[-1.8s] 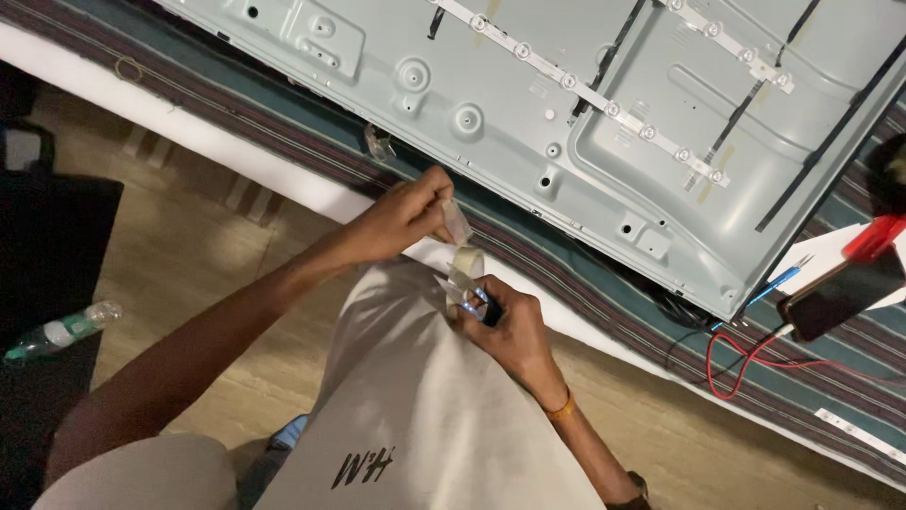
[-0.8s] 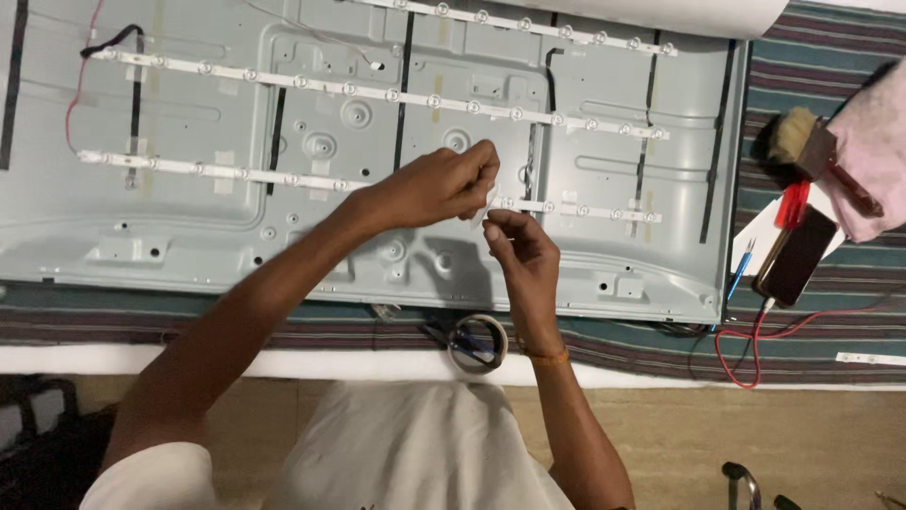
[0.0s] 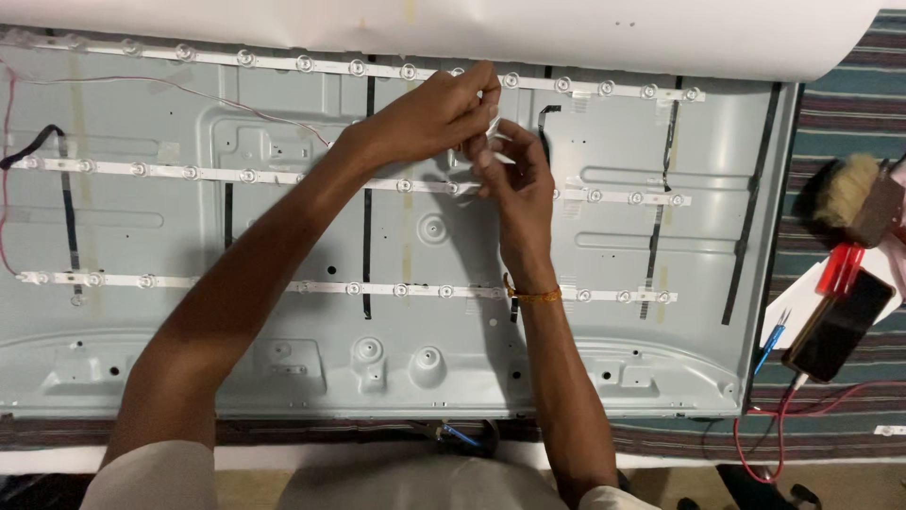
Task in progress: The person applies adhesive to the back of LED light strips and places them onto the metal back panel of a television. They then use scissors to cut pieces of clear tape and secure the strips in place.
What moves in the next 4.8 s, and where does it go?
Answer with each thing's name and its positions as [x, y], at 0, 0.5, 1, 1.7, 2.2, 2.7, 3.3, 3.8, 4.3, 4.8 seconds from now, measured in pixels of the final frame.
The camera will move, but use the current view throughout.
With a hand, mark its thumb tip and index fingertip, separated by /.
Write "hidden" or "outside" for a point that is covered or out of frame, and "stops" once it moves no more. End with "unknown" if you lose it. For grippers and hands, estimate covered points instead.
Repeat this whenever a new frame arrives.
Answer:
piece of clear tape: [490, 137] [481, 144] [491, 120] [488, 72] [486, 78] [487, 72] [484, 75] [487, 76] [489, 78] [476, 76]
left hand: [493, 106]/[484, 109] [483, 111]/[472, 116] [474, 46]/[468, 49] [462, 82]/[478, 60] [457, 78]/[476, 55] [458, 76]/[477, 53] [457, 72]/[476, 51] [458, 91]/[487, 61] [456, 95]/[489, 61] [463, 124]/[482, 59]
right hand: [493, 150]/[495, 130] [485, 161]/[484, 153] [496, 124]/[496, 132] [492, 79]/[524, 81] [491, 93]/[519, 95] [490, 82]/[514, 89] [487, 89]/[513, 93] [489, 88]/[518, 93] [499, 89]/[513, 105] [466, 124]/[482, 86]

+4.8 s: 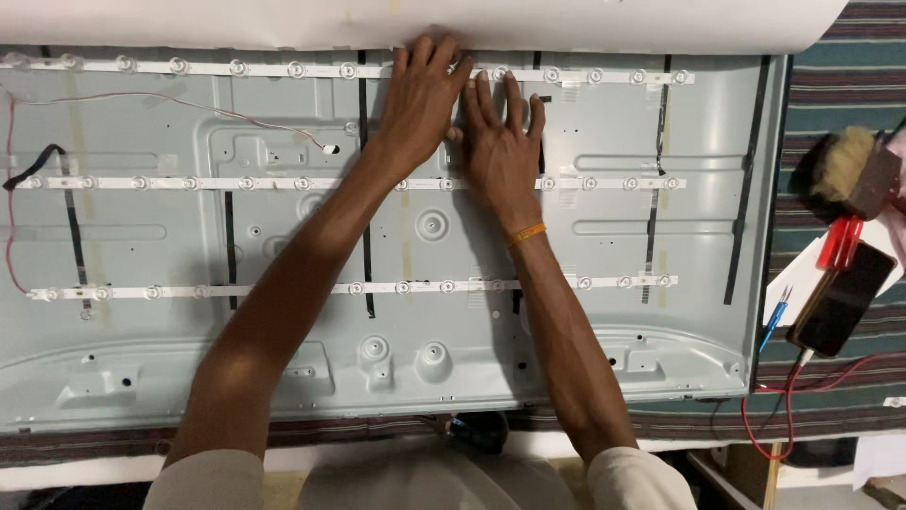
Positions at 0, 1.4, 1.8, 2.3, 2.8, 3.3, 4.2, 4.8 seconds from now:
roll of clear tape: [478, 429] [481, 416] [484, 413] [414, 431] [404, 430] [400, 435] [380, 469] [380, 468]
small blue-handled scissors: [464, 426] [503, 435] [484, 449] [442, 472] [432, 474] [423, 477] [422, 467] [424, 438]
left hand: [456, 120]/[471, 55] [396, 429]/[404, 407] [431, 450]/[422, 395] [411, 460]/[403, 420] [392, 457]/[383, 426] [388, 452]/[377, 426] [357, 463]/[346, 455] [363, 429]/[353, 414]
right hand: [459, 120]/[472, 81] [497, 435]/[497, 413] [476, 448]/[480, 436] [425, 466]/[431, 453] [413, 465]/[418, 456] [406, 476]/[411, 468] [395, 475]/[407, 460] [416, 460]/[415, 426]

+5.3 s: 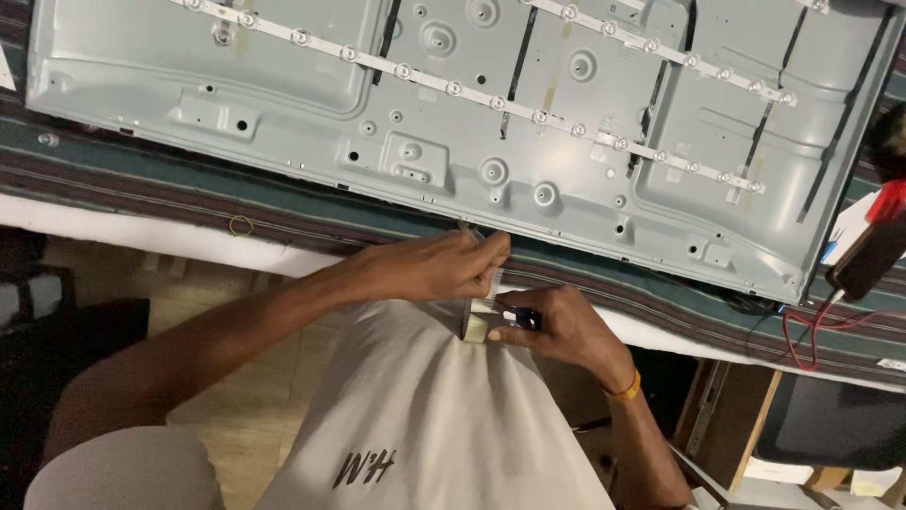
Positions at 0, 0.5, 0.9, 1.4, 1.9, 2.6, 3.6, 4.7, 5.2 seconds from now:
roll of clear tape: [476, 319] [486, 344] [469, 267] [417, 250] stops
small blue-handled scissors: [514, 316] [508, 336] [450, 291] [398, 256] [410, 251] stops
piece of clear tape: hidden [485, 295] [393, 228] [334, 188] [392, 133] outside outside stops
left hand: [485, 284]/[486, 263] [479, 285]/[472, 274] [375, 228]/[364, 220] [317, 175]/[305, 163] [381, 123]/[374, 101] outside outside outside outside
right hand: [496, 339]/[499, 306] [493, 362]/[493, 341] [452, 304]/[453, 280] [396, 273]/[406, 232] [397, 154]/[403, 136] outside outside outside outside

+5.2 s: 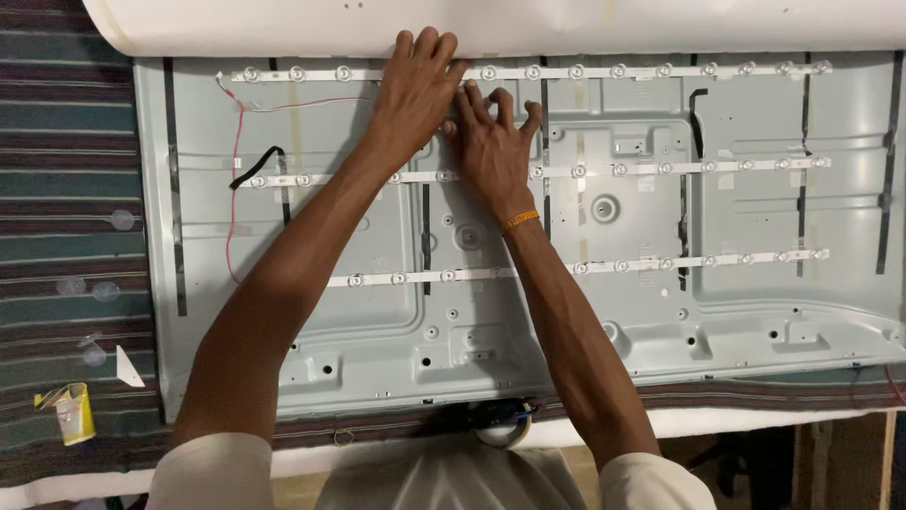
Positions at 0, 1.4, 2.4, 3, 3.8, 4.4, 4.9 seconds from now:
roll of clear tape: [501, 422] [499, 406] [481, 426] [445, 449] [450, 469] [448, 466] [452, 477]
small blue-handled scissors: [498, 417] [525, 408] [517, 461] [484, 446] [510, 430] [498, 438] [483, 447]
left hand: [442, 113]/[453, 59] [434, 426]/[442, 406] [452, 430]/[447, 419] [427, 453]/[419, 439] [442, 419]/[433, 406] [445, 415]/[436, 406] [457, 443]/[450, 419]
right hand: [452, 119]/[462, 89] [515, 424]/[522, 400] [486, 467]/[491, 451] [449, 460]/[471, 454] [498, 445]/[486, 416] [487, 464]/[480, 421] [474, 482]/[466, 445]

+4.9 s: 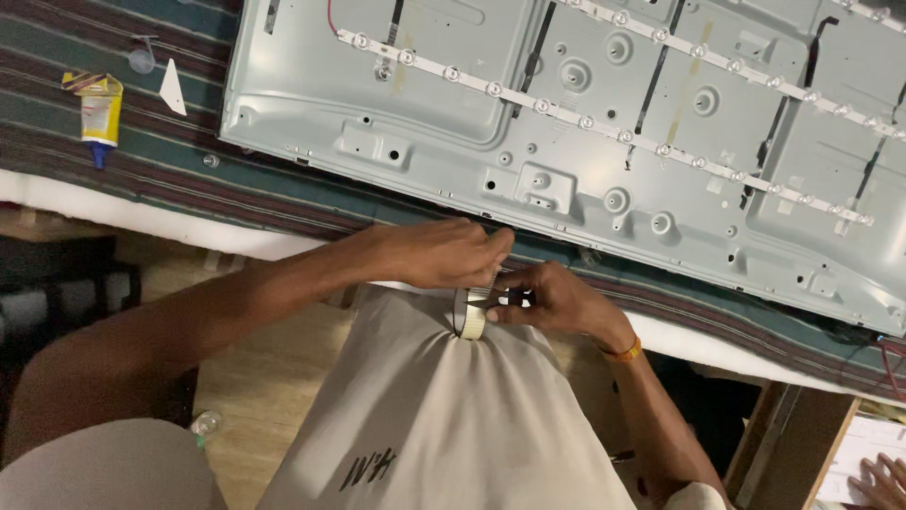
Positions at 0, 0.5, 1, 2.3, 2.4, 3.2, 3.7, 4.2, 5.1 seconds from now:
roll of clear tape: [470, 313] [467, 318] [473, 287] [481, 250] stops
small blue-handled scissors: [505, 299] [502, 301] [490, 290] [464, 256] stops
piece of clear tape: hidden hidden [478, 229] outside outside outside outside outside outside
left hand: [491, 275]/[487, 256] [484, 288]/[477, 268] [471, 212]/[463, 206] outside outside outside outside outside outside
right hand: [491, 323]/[486, 295] [491, 322]/[482, 303] [466, 306]/[481, 297] outside outside outside outside outside outside

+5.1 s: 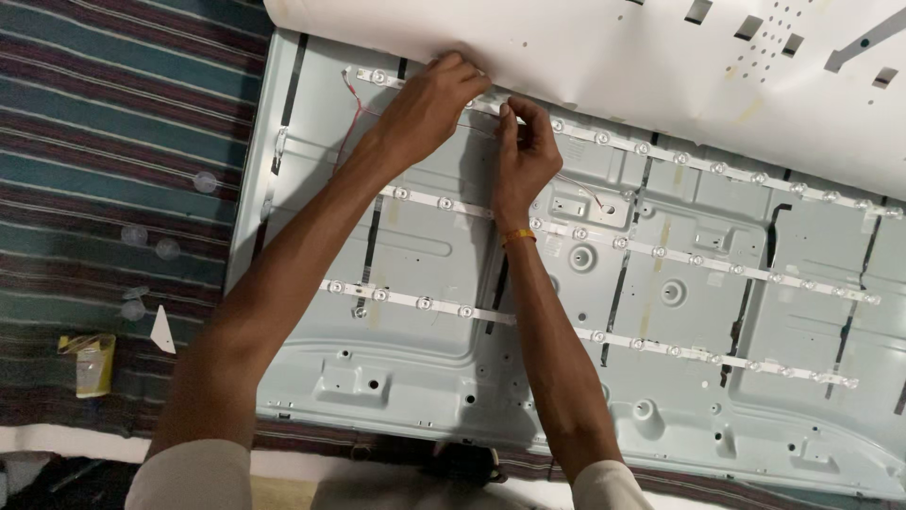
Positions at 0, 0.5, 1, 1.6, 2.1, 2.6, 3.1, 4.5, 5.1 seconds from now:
small blue-handled scissors: [450, 462] [450, 462] [450, 462] [450, 462] [450, 462] [450, 462] [450, 462] [501, 491] [508, 501]
left hand: [456, 101]/[484, 83] [450, 109]/[484, 87] [449, 112]/[482, 90] [462, 121]/[488, 93] [453, 124]/[487, 98] [440, 126]/[496, 116] [442, 363]/[473, 344] [451, 487]/[436, 440] [450, 490]/[444, 447]
right hand: [506, 108]/[509, 101] [488, 122]/[494, 115] [495, 133]/[495, 118] [487, 134]/[487, 119] [497, 152]/[485, 125] [525, 152]/[518, 128] [488, 461]/[480, 435] [487, 480]/[480, 467] [498, 485]/[487, 472]

